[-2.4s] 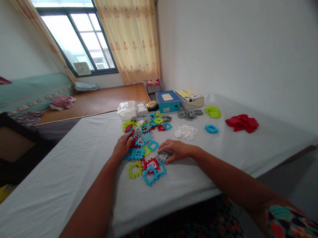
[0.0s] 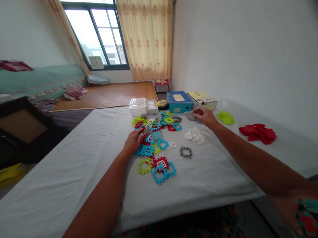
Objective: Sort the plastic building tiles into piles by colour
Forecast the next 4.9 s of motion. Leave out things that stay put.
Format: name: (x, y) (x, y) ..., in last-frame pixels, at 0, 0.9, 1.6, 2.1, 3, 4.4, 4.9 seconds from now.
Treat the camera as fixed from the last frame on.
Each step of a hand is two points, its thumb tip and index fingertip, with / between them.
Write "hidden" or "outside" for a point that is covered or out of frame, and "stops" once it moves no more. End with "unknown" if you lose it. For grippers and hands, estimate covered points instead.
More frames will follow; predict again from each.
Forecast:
grey square frame tile: (186, 153) (186, 153) (189, 137) hidden hidden hidden hidden
right hand: (192, 115)/(192, 113) (189, 120)/(187, 119) (190, 142)/(187, 137) unknown

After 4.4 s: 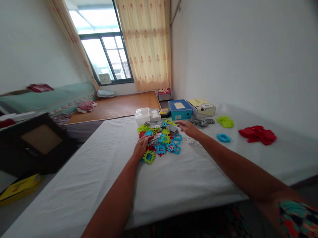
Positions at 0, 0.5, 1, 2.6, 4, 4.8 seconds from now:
lime green frame tile: (149, 157) (149, 157) (156, 160) (192, 136) hidden (225, 120)
left hand: (147, 138)/(151, 137) (146, 138)/(148, 139) (152, 161)/(148, 150) (177, 149)/(174, 142) (170, 142)/(170, 140) (181, 143)/(184, 139)
right hand: (179, 127)/(173, 124) (192, 143)/(190, 138) (193, 142)/(192, 135) (193, 131)/(191, 128) (187, 141)/(181, 139) (226, 121)/(226, 119)

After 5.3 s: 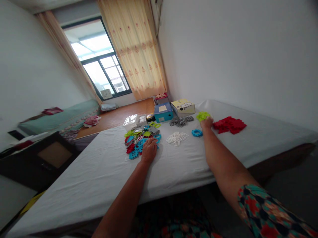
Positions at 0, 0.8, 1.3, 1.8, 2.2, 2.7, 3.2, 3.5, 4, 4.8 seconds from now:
blue square frame tile: hidden hidden hidden hidden hidden (149, 142) (166, 136) (197, 127) hidden hidden
left hand: (155, 144)/(159, 141) (133, 141)/(132, 136) (132, 147)/(132, 142) (131, 143)/(132, 140) (136, 146)/(136, 143) (154, 149)/(155, 146) (164, 149)/(166, 142) (158, 148)/(163, 145) (144, 143)/(147, 140) (154, 147)/(154, 146)
right hand: (203, 120)/(204, 116) (189, 123)/(185, 119) (184, 126)/(179, 124) (182, 127)/(177, 126) (180, 128)/(176, 127) (175, 130)/(171, 130) (170, 132)/(168, 131) (198, 123)/(196, 124) (189, 132)/(189, 130) (175, 132)/(173, 132)

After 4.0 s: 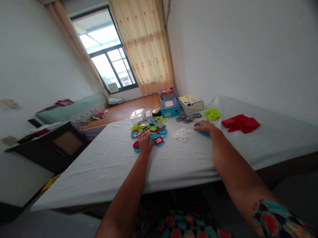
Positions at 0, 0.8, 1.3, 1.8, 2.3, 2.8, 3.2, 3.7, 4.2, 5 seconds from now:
blue square frame tile: hidden hidden (157, 136) (171, 131) (205, 126) hidden hidden hidden hidden hidden
blue square frame tile: hidden hidden hidden hidden hidden hidden (159, 136) (178, 129) hidden hidden
left hand: (150, 137)/(153, 134) (159, 141)/(160, 141) (162, 140)/(162, 140) (160, 138)/(161, 134) (159, 138)/(161, 135) (163, 141)/(164, 137) (162, 139)/(164, 138) (161, 138)/(163, 133) (160, 138)/(162, 133) (165, 133)/(166, 130)
right hand: (195, 129)/(195, 127) (182, 128)/(179, 128) (177, 130)/(174, 128) (175, 130)/(172, 126) (209, 121)/(209, 123) (195, 120)/(191, 119) (182, 128)/(178, 126) (182, 125)/(180, 124) unknown

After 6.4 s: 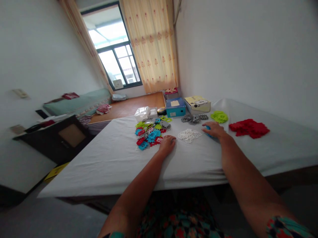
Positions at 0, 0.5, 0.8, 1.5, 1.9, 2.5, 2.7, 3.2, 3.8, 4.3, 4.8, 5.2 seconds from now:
blue square frame tile: hidden hidden (150, 132) (197, 129) (221, 132) (220, 133) (219, 133) (219, 133) hidden hidden hidden hidden
blue plastic tile: hidden hidden hidden hidden hidden (157, 135) (158, 135) (173, 136) (220, 133) stops
left hand: (175, 142)/(177, 140) (154, 138)/(156, 133) (152, 133)/(153, 131) (177, 141)/(177, 136) (172, 139)/(174, 135) (157, 136)/(158, 132) (160, 138)/(159, 134) (170, 135)/(172, 136) (171, 138)/(174, 137) (173, 143)/(175, 143) (163, 140)/(161, 135) (156, 139)/(159, 129)
right hand: (202, 129)/(202, 125) (201, 123)/(198, 120) (197, 123)/(194, 122) (201, 127)/(199, 126) (226, 128)/(222, 128) (190, 129)/(188, 129) (180, 136)/(178, 136) (177, 136)/(173, 130) (220, 127)/(218, 126) (193, 134)/(189, 132) (184, 136)/(177, 133) (184, 138)/(177, 136)

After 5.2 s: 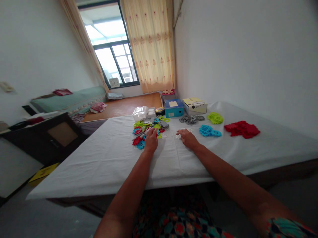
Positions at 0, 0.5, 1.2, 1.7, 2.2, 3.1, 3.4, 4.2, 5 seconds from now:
red plastic tile: (160, 135) (161, 132) (244, 123) (247, 139) stops
light blue solid tile: hidden hidden hidden (155, 132) (156, 132) (203, 121) (213, 131) stops
blue plastic tile: hidden hidden hidden hidden hidden (149, 137) (149, 137) (152, 137) (174, 138)
left hand: (155, 138)/(158, 128) (157, 138)/(162, 127) (167, 140)/(172, 134) (167, 143)/(172, 142) (158, 135)/(156, 131) (166, 137)/(168, 130) (166, 138)/(170, 135) (152, 140)/(151, 137) (175, 141)/(173, 139)
right hand: (183, 137)/(176, 136) (177, 136)/(173, 133) (245, 121)/(246, 118) (205, 119)/(201, 116) (176, 136)/(172, 136) (206, 119)/(204, 117) (216, 128)/(214, 126) (182, 136)/(177, 136) (177, 138)/(176, 138)

